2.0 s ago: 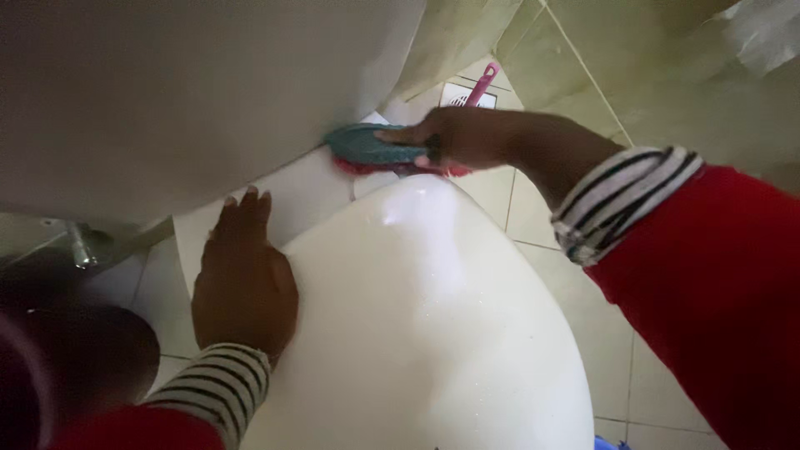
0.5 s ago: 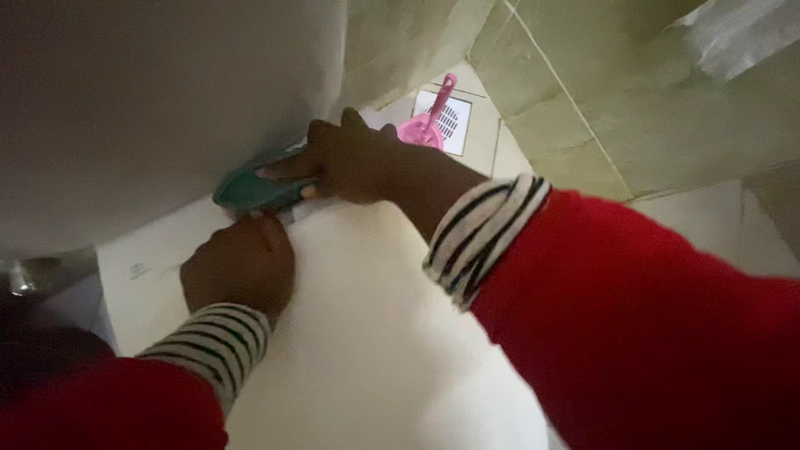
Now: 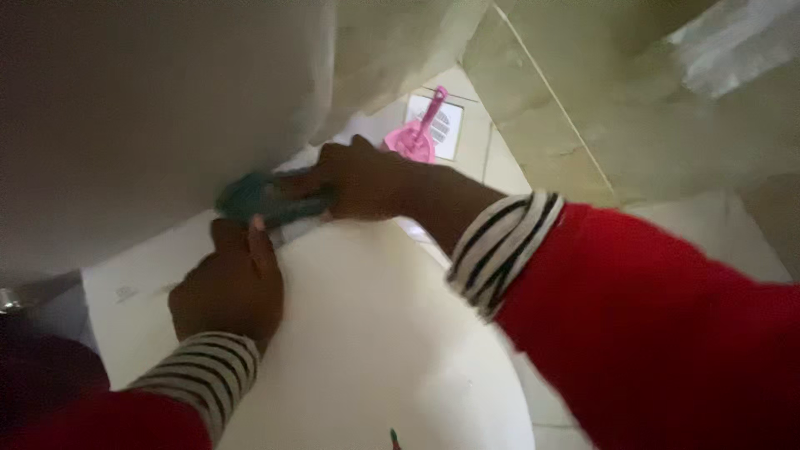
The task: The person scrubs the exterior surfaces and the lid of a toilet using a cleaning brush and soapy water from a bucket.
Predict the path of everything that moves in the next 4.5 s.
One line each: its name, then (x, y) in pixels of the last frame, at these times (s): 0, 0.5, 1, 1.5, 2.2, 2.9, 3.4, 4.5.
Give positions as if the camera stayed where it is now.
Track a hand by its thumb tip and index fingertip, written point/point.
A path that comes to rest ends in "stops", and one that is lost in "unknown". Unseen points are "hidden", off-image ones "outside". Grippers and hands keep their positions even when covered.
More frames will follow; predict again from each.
teal scrub brush with red bristles and green scouring pad: (282, 195) (292, 188) (270, 202) (274, 202) (370, 195) (334, 183) (293, 181) (292, 169)
left hand: (257, 227)/(237, 254) (253, 225)/(227, 243) (259, 222)/(226, 245) (265, 225)/(241, 247) (253, 224)/(233, 234) (255, 222)/(235, 219) (242, 215)/(221, 212) (238, 213)/(215, 203)
right hand: (323, 216)/(285, 183) (317, 207)/(281, 173) (296, 211)/(279, 190) (306, 217)/(276, 192) (378, 224)/(349, 185) (357, 212)/(331, 174) (310, 200)/(279, 161) (322, 196)/(283, 150)

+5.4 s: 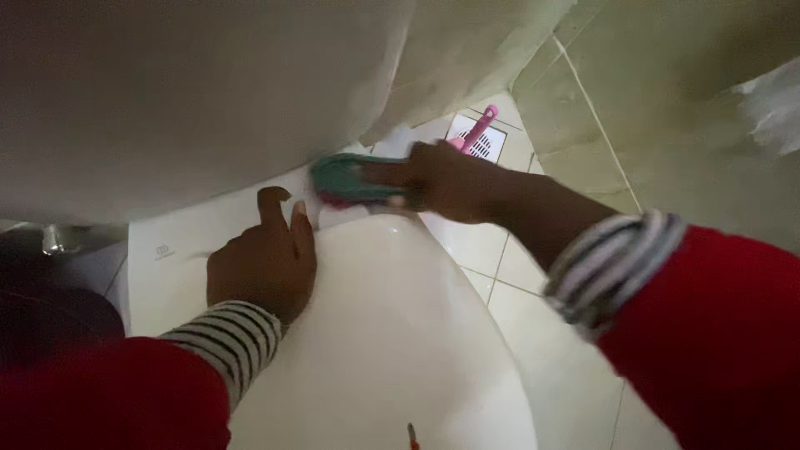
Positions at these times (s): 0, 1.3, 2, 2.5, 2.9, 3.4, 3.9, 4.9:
teal scrub brush with red bristles and green scouring pad: (372, 180) (358, 185) (338, 189) (339, 178) (364, 178) (343, 183) (326, 212) (341, 197)
left hand: (303, 209)/(278, 201) (305, 214)/(267, 193) (307, 216)/(265, 187) (304, 206)/(264, 179) (301, 211)/(267, 183) (301, 208)/(266, 187) (311, 216)/(281, 203) (307, 207)/(276, 210)
right hand: (396, 204)/(368, 165) (373, 208)/(352, 175) (362, 214)/(326, 181) (375, 205)/(341, 173) (388, 206)/(366, 168) (368, 210)/(361, 185) (369, 233)/(346, 214) (381, 223)/(359, 199)

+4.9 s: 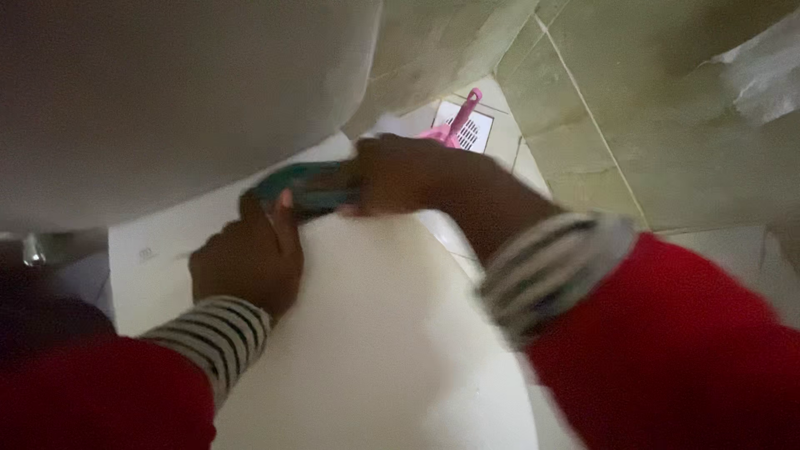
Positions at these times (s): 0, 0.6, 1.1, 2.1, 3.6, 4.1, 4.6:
teal scrub brush with red bristles and green scouring pad: (318, 189) (314, 177) (330, 181) (354, 159) (329, 172) (394, 174) (404, 193)
left hand: (282, 199)/(252, 204) (290, 202)/(252, 195) (297, 207)/(254, 186) (291, 205)/(251, 182) (296, 197)/(248, 175) (292, 202)/(256, 180) (294, 210)/(257, 187)
right hand: (359, 214)/(337, 191) (344, 209)/(338, 172) (361, 211)/(329, 172) (372, 192)/(341, 159) (382, 187)/(329, 164) (426, 194)/(369, 159) (438, 221)/(371, 174)

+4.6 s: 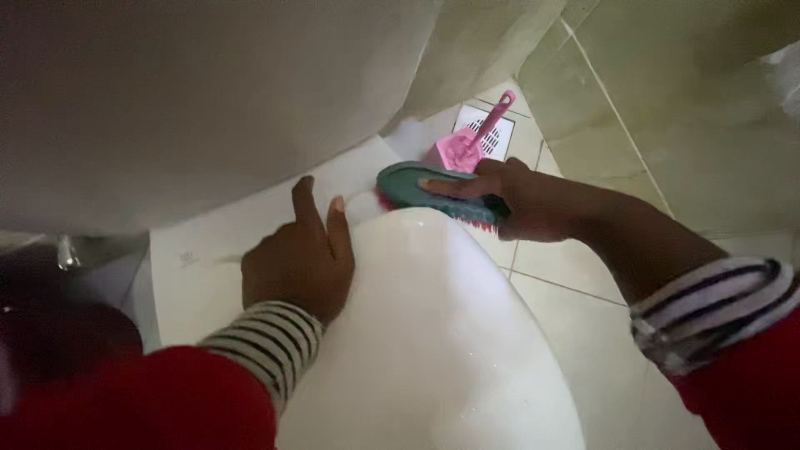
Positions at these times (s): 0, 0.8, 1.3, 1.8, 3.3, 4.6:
teal scrub brush with red bristles and green scouring pad: (441, 194) (363, 161) (358, 165) (362, 169) (355, 158) (322, 171)
left hand: (336, 210)/(298, 187) (337, 191)/(291, 173) (337, 195)/(280, 168) (345, 196)/(301, 193) (321, 166)/(301, 177) (277, 185)/(227, 205)
right hand: (475, 222)/(408, 174) (405, 182)/(342, 151) (397, 183)/(351, 166) (394, 183)/(342, 172) (363, 153)/(394, 138) (374, 137)/(397, 146)

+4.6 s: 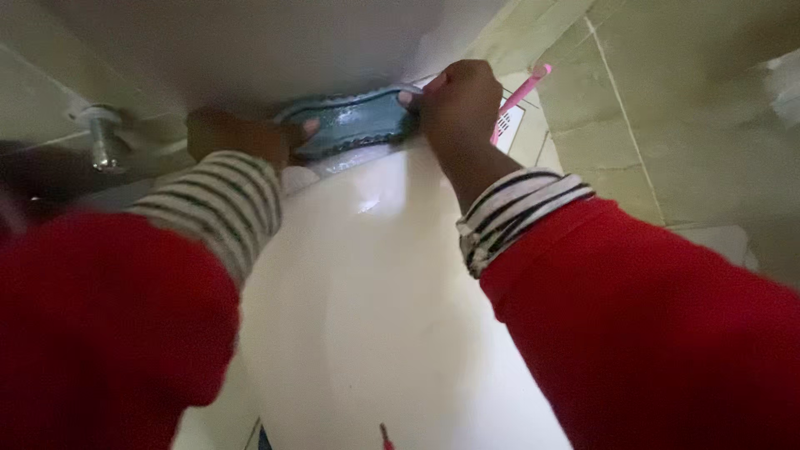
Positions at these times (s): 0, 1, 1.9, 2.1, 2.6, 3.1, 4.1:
teal scrub brush with red bristles and green scouring pad: (348, 124) (335, 115) (301, 141) (377, 119) (268, 153) (297, 137) (348, 125)
left hand: (302, 134)/(250, 148) (278, 180)/(255, 154) (257, 152)/(242, 123) (312, 150)/(302, 119) (223, 164)/(192, 134) (245, 171)/(212, 135) (290, 157)/(259, 119)
right hand: (405, 93)/(427, 104) (400, 118)/(411, 99) (384, 140)/(390, 117) (432, 125)/(451, 106) (360, 137)/(364, 121) (374, 132)/(391, 112) (410, 129)/(428, 110)

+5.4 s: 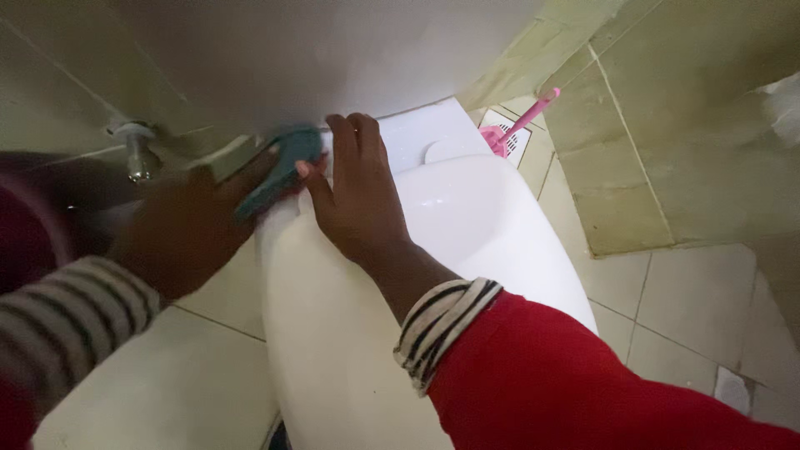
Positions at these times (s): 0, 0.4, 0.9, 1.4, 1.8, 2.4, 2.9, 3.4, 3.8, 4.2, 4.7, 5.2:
teal scrub brush with red bristles and green scouring pad: (275, 172) (244, 270) (270, 243) (247, 253) (252, 303) (244, 245) (240, 218) (241, 219) (249, 279) (248, 297) (261, 349) (264, 348)
left hand: (250, 235)/(252, 167) (215, 292)/(239, 228) (272, 245)/(263, 192) (253, 261)/(229, 242) (259, 285)/(245, 268) (248, 236)/(235, 205) (243, 223)/(221, 196) (247, 224)/(237, 199) (253, 268)/(230, 246) (241, 284)/(229, 246) (266, 277)/(231, 249) (267, 328)/(245, 291)
right hand: (308, 163)/(333, 125) (311, 185)/(330, 139) (322, 184)/(334, 159) (325, 188)/(333, 174) (324, 197)/(329, 187) (327, 204)/(330, 195) (326, 208)/(328, 197) (331, 203)/(331, 192) (331, 200)/(331, 187) (331, 205)/(331, 193) (331, 204)/(332, 195) (333, 198)/(334, 193)

